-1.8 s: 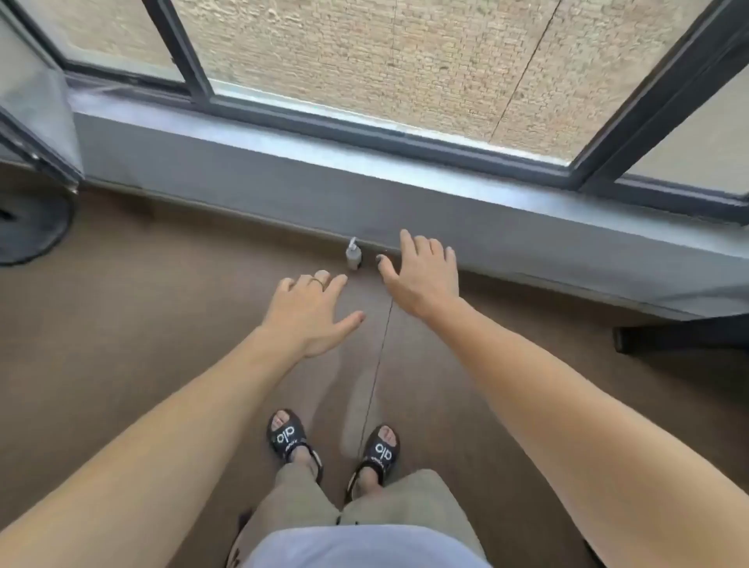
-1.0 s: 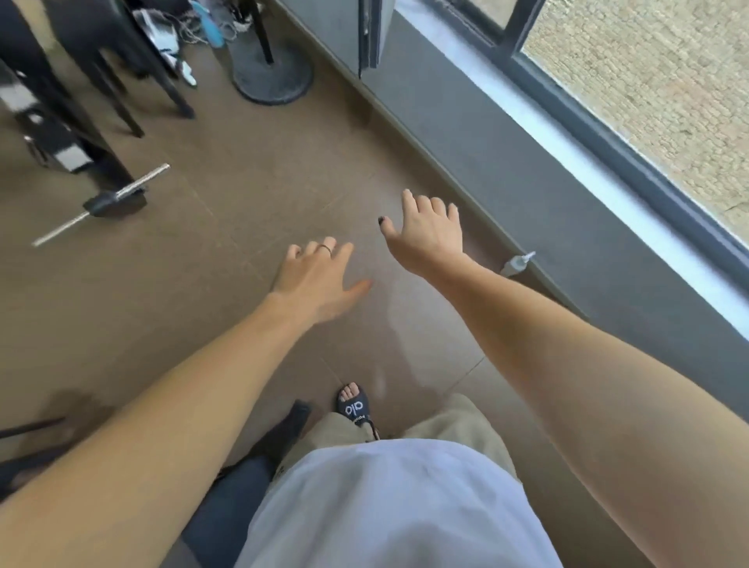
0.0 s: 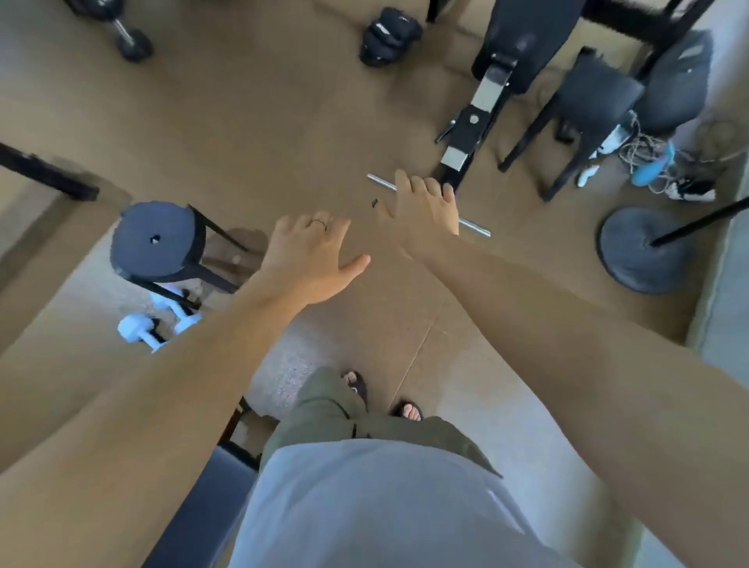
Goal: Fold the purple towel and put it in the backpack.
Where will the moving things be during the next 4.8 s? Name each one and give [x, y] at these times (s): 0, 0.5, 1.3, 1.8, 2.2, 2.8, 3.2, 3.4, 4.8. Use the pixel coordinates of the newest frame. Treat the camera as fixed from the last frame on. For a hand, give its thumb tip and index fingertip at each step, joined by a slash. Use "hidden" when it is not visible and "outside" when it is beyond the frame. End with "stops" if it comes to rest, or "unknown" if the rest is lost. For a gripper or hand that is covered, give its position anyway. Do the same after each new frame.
left hand: [364, 254]/[339, 224] [224, 54]/[204, 42] outside outside outside outside outside outside outside
right hand: [381, 198]/[401, 183] [234, 2]/outside outside outside outside outside outside outside outside

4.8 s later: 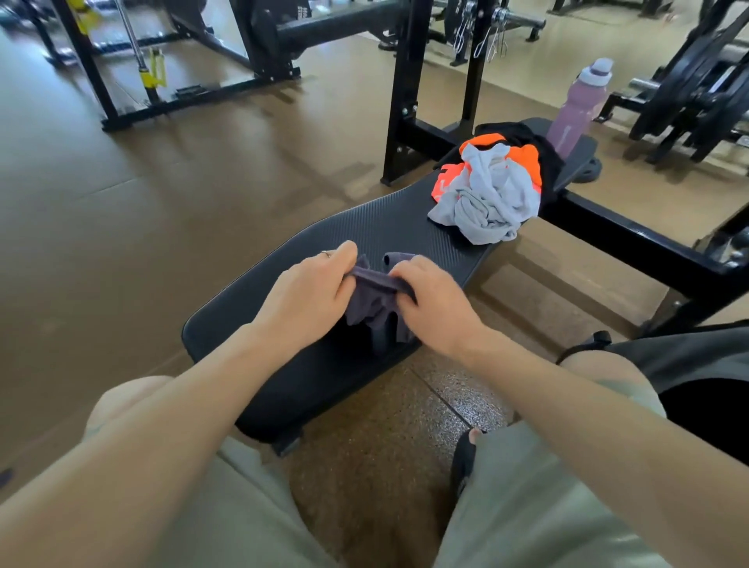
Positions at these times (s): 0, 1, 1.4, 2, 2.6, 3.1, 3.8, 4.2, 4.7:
purple towel: [377, 300] [365, 311] [364, 306] [388, 317] [383, 273] [363, 244] [346, 308] [346, 303] [349, 312]
left hand: [352, 271]/[341, 278] [326, 243]/[327, 252] [338, 235]/[335, 237] [378, 271]/[364, 259] [344, 275]/[344, 281] [303, 185]/[296, 204] [354, 244]/[335, 254] [327, 243]/[310, 250] [355, 232]/[329, 243]
right hand: [401, 294]/[392, 291] [378, 245]/[365, 250] [373, 252]/[370, 261] [369, 235]/[361, 247] [415, 184]/[402, 195] [455, 163]/[444, 168] [353, 247]/[347, 243] [370, 235]/[367, 240] [352, 258]/[342, 243]

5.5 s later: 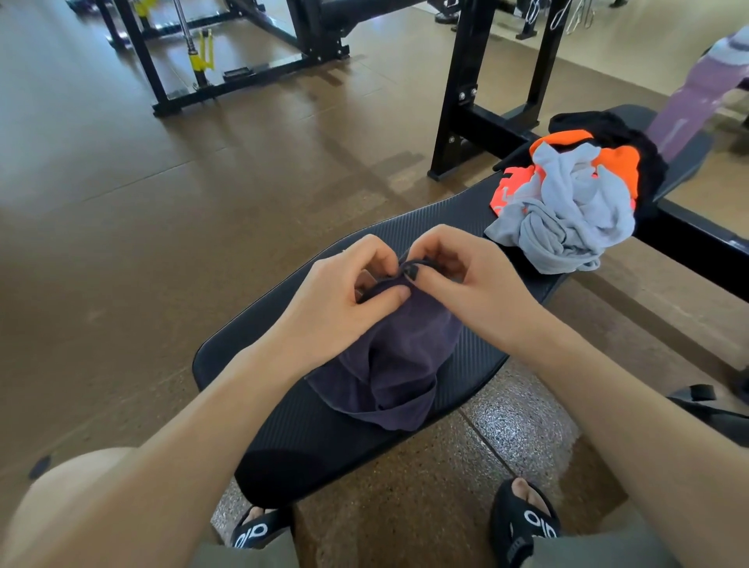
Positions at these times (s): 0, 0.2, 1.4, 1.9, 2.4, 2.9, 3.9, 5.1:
purple towel: [392, 351] [412, 350] [479, 312] [446, 296] [442, 253] [426, 250] [395, 313] [384, 322]
left hand: [403, 289]/[395, 277] [414, 319]/[406, 316] [304, 259]/[308, 262] [282, 224]/[295, 221] [265, 188]/[280, 167] [251, 179]/[276, 170] [313, 400]/[320, 400] [321, 251]/[323, 255]
right hand: [413, 270]/[409, 266] [444, 253]/[452, 253] [665, 178]/[695, 167] [654, 187]/[621, 177] [633, 144]/[640, 146] [598, 151]/[604, 152] [518, 374]/[519, 371] [397, 261]/[404, 237]

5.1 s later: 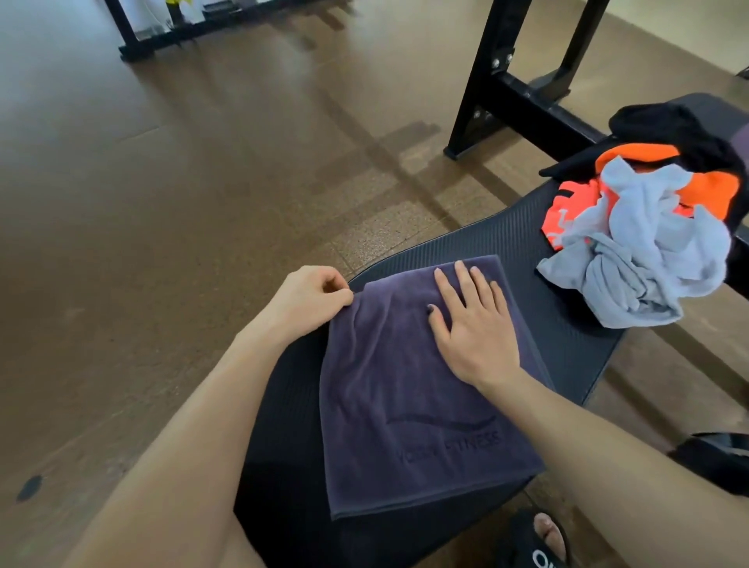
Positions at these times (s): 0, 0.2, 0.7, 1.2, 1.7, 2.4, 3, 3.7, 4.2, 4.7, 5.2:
purple towel: [421, 384] [421, 381] [417, 379] [415, 379] [428, 370] [433, 386] [433, 392] [428, 390] [437, 394] stops
left hand: [346, 295]/[349, 300] [324, 282]/[321, 282] [305, 281]/[309, 284] [306, 298]/[298, 283] [318, 359]/[300, 335] [316, 356]/[321, 347] [326, 397]/[323, 383] [340, 461]/[325, 450] [341, 494]/[334, 487] [349, 498]/[354, 494] [350, 513]/[350, 512]
right hand: [436, 306]/[442, 271] [436, 306]/[443, 271] [436, 305]/[442, 270] [435, 305]/[442, 269] [401, 448]/[395, 391] [354, 522]/[348, 513] [357, 533]/[350, 518] [558, 430]/[579, 437] [557, 436]/[572, 445] [566, 449]/[569, 453] [565, 453]/[571, 455]

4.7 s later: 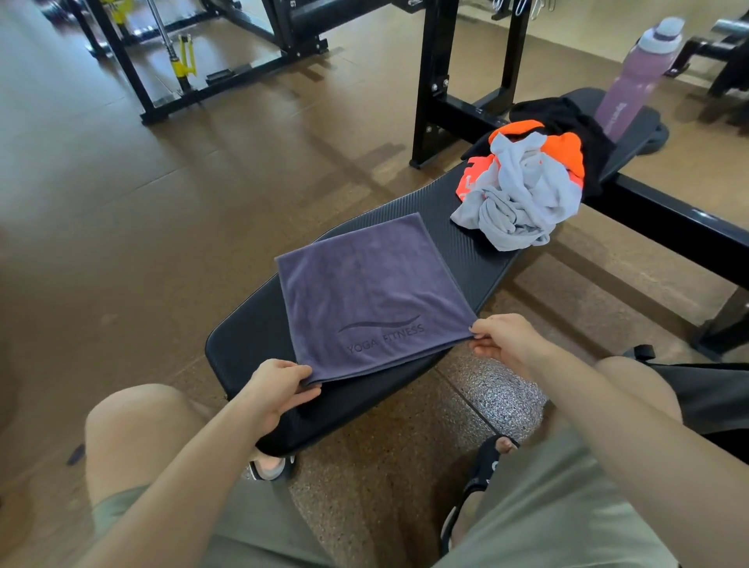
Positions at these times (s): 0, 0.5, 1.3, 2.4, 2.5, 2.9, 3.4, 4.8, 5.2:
purple towel: [372, 296] [373, 298] [373, 301] [374, 302] [374, 303] [373, 303] [374, 303] [374, 314] [381, 305]
left hand: [310, 371]/[315, 372] [312, 383]/[312, 383] [308, 371]/[291, 366] [382, 373]/[399, 347] [382, 372]/[397, 351] [384, 377]/[400, 351] [387, 375]/[414, 350] [316, 266]/[303, 246] [295, 264]/[292, 257]
right hand: [470, 332]/[471, 334] [472, 338]/[474, 336] [468, 339]/[472, 337] [464, 344]/[474, 344] [469, 345]/[477, 344] [475, 347]/[475, 344] [470, 337]/[474, 343] [402, 247]/[413, 222] [392, 231]/[395, 207]

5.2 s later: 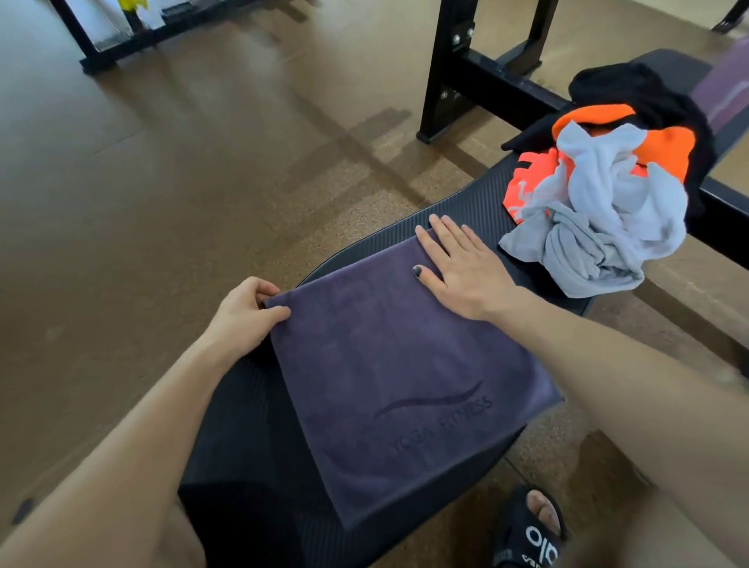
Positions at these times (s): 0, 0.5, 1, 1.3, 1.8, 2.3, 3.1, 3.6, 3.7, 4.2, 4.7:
purple towel: [404, 369] [395, 369] [355, 376] [341, 391] [331, 439] [361, 385] [374, 348] stops
left hand: [284, 310]/[279, 298] [264, 328]/[261, 320] [211, 375]/[204, 373] [201, 396]/[192, 394] [169, 424]/[182, 413] [243, 307]/[260, 321] [289, 261]/[292, 272] [305, 255]/[306, 269] [305, 256]/[306, 269] [304, 263]/[298, 249] [388, 360]/[383, 309]
right hand: [419, 265]/[422, 226] [305, 547]/[314, 496] [356, 543]/[337, 492] outside/[356, 526] outside [465, 403]/[489, 404] [484, 338]/[473, 347] [474, 332]/[475, 343] [473, 331]/[475, 342] [479, 336]/[482, 307] [436, 365]/[433, 318]

